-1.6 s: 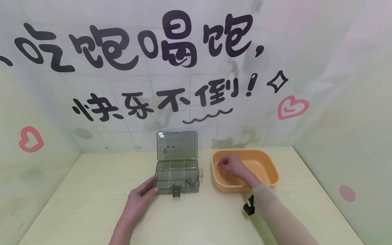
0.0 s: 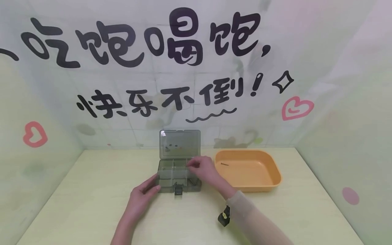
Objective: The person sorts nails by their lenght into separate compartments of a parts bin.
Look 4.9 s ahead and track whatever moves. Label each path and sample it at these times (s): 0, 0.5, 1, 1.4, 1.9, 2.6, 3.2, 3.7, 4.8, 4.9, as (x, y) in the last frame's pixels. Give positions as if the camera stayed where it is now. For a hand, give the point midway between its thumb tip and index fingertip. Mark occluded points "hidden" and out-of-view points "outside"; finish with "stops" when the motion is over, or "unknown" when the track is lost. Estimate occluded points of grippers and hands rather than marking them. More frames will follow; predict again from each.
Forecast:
small dark nail: (186, 166) (176, 170) (178, 172) (181, 179) stops
right hand: (182, 167) (173, 171) (175, 172) (178, 170) (191, 159) (213, 156) (220, 156) (219, 159) (221, 165) (221, 165)

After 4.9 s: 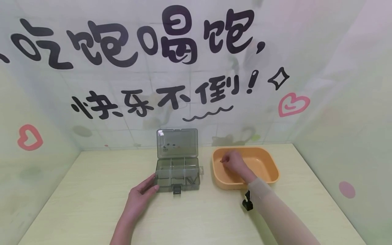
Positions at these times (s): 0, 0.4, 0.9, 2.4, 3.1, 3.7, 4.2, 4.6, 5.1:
small dark nail: (223, 161) (223, 162) (222, 164) (208, 159) (190, 164) (174, 169) (175, 170) (176, 182) (176, 182)
right hand: (219, 163) (219, 163) (218, 165) (203, 160) (185, 164) (171, 171) (172, 170) (172, 170) (182, 164)

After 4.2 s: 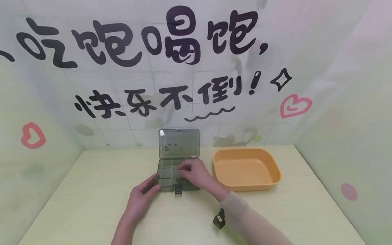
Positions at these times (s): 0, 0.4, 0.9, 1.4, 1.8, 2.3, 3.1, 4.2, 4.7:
small dark nail: (176, 170) (177, 182) stops
left hand: (154, 179) (154, 179) (152, 179) (149, 161) (152, 149) (156, 141) (159, 138) (156, 144) (157, 146)
right hand: (173, 170) (174, 170) (184, 164) (193, 152) (197, 144) (196, 141) (191, 138) stops

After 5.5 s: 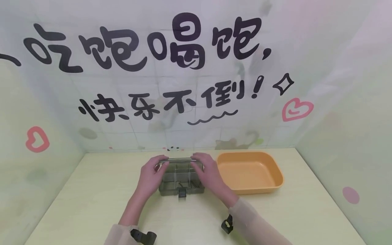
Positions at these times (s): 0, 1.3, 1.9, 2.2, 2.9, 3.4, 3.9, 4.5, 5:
left hand: (163, 160) (165, 179) stops
right hand: (185, 160) (184, 180) (185, 182) (184, 183) (179, 185) (179, 184) (178, 181) stops

